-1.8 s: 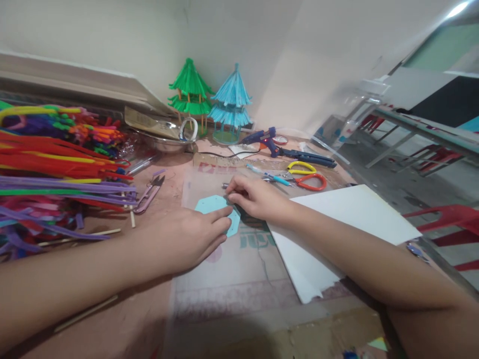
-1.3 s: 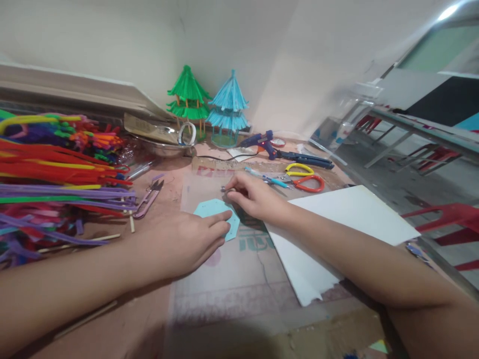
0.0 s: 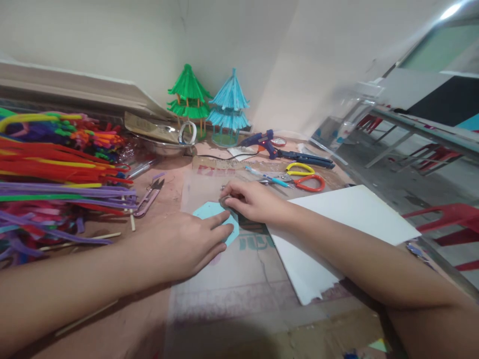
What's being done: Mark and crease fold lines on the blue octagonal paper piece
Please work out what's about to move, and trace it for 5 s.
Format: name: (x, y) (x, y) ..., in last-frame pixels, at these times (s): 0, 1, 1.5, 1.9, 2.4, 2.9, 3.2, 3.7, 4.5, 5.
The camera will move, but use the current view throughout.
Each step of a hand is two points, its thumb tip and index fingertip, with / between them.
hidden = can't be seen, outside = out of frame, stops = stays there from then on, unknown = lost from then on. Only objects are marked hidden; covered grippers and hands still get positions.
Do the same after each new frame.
small metal pin tool: (223, 201) (223, 201) (223, 200) (227, 197) (245, 174) (232, 199) (230, 199) (231, 190) (227, 192) (233, 192)
left hand: (222, 245)/(224, 234) (220, 243)/(223, 235) (219, 243)/(225, 235) (207, 238)/(219, 245) (226, 249)/(212, 241) (223, 246)/(226, 230) (224, 246)/(226, 231) (223, 246)/(223, 235) (220, 244)/(222, 235) (222, 248)/(218, 243)
right hand: (226, 202)/(221, 203) (227, 202)/(224, 202) (225, 199)/(224, 198) (230, 189)/(230, 194) (240, 167)/(242, 173) (232, 199)/(231, 199) (232, 200)/(228, 201) (232, 189)/(231, 193) (230, 193)/(227, 193) (228, 186)/(231, 185)

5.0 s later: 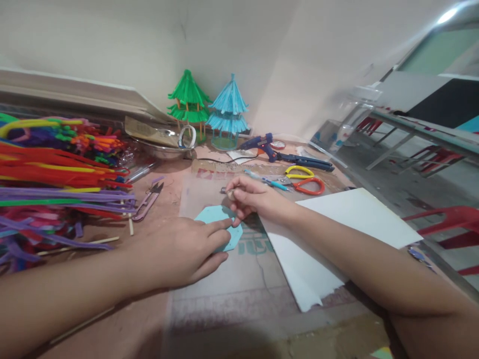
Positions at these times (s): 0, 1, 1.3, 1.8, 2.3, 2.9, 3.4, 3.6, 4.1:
small metal pin tool: (231, 195) (226, 204) (222, 205) (221, 205) (228, 190) (231, 188) (230, 189) (229, 191) (225, 198)
left hand: (220, 252)/(216, 247) (219, 250)/(226, 234) (219, 249)/(224, 233) (219, 248)/(226, 233) (221, 250)/(227, 237) (207, 246)/(218, 246) (226, 258)/(223, 232) (225, 255)/(215, 237) (219, 246)/(219, 237)
right hand: (226, 190)/(229, 189) (226, 203)/(226, 203) (224, 205)/(221, 206) (225, 205)/(220, 207) (225, 194)/(228, 188) (226, 191)/(233, 186) (228, 192)/(228, 187) (227, 192)/(228, 189) (226, 200)/(224, 199)

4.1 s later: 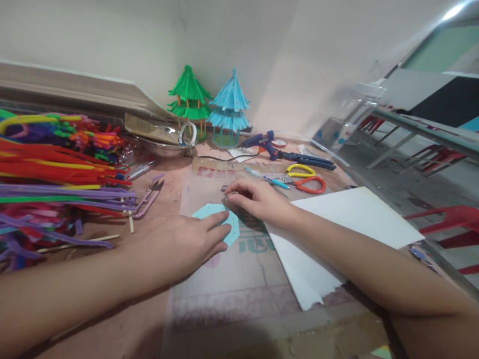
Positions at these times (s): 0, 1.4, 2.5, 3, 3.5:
light blue octagonal paper piece: (216, 226) (218, 227) (207, 203) (215, 197) (213, 185)
white foam board with ragged edge: (339, 239) (339, 239) (339, 239) (308, 226) (283, 244)
small metal pin tool: (226, 196) (234, 180) (243, 174) stops
left hand: (219, 244)/(220, 235) (218, 232)/(209, 236) (209, 193)/(191, 206) (215, 190)/(194, 203) (223, 177)/(203, 193)
right hand: (226, 198)/(225, 197) (234, 184)/(229, 182) (276, 151)/(264, 157) (372, 202)/(382, 185) (379, 198)/(363, 200)

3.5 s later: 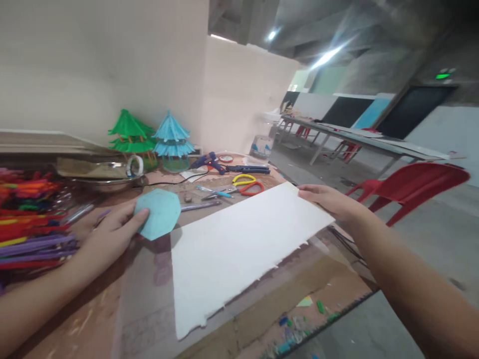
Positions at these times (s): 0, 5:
light blue octagonal paper piece: (157, 213) (186, 231)
white foam board with ragged edge: (243, 249) (217, 247)
right hand: (293, 193)/(288, 197) (182, 223)/(190, 225)

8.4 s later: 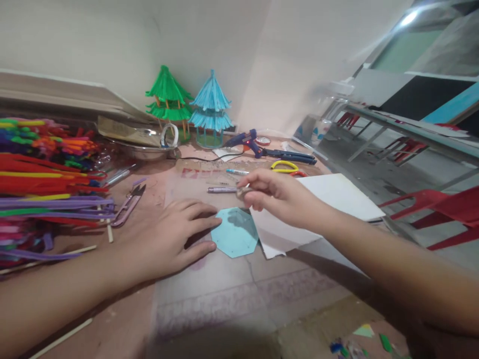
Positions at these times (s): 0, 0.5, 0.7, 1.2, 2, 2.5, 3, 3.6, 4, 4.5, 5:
light blue octagonal paper piece: (235, 232) (232, 239) (229, 243) (225, 243) (225, 243) (226, 242) (224, 242) (225, 242) (217, 228) stops
small metal pin tool: (241, 193) (235, 212) (231, 228) (222, 243) (223, 244) (228, 219) (222, 238) (220, 244) (221, 221) (225, 221) (218, 242)
left hand: (212, 242)/(220, 226) (213, 251)/(218, 253) (215, 253)/(212, 247) (211, 252)/(219, 224) (210, 253)/(221, 223) (211, 252)/(221, 222) (209, 251)/(221, 222) (207, 249)/(219, 230) (207, 248)/(197, 235) (208, 247)/(218, 224) (209, 248)/(217, 224)
right hand: (243, 196)/(242, 193) (235, 212)/(231, 211) (233, 226)/(230, 229) (226, 233)/(224, 241) (229, 233)/(226, 244) (232, 219)/(224, 220) (226, 234)/(221, 244) (226, 240)/(219, 249) (227, 219)/(218, 222) (228, 219)/(219, 223) (223, 238)/(213, 249)

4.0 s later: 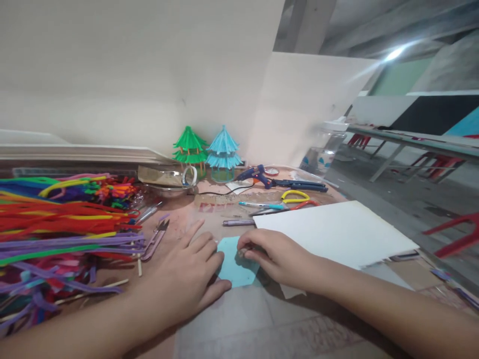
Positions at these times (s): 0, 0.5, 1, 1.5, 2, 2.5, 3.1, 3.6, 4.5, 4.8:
small metal pin tool: (241, 253) (244, 254) (238, 277) (234, 278) hidden hidden (235, 279) (235, 277) (235, 275) (238, 266)
left hand: (228, 282)/(219, 268) (230, 282)/(238, 257) (230, 282)/(237, 256) (231, 279)/(236, 259) (224, 272)/(234, 258) (224, 271)/(233, 259) (228, 273)/(235, 258) (227, 271)/(234, 258) (228, 277)/(235, 259) (229, 280)/(234, 260)
right hand: (247, 252)/(238, 255) (247, 252)/(239, 256) (244, 272)/(235, 284) (240, 273)/(233, 284) (241, 276)/(233, 287) (240, 276)/(231, 284) (240, 274)/(233, 286) (239, 274)/(232, 285) (240, 271)/(233, 281) (242, 264)/(233, 274)

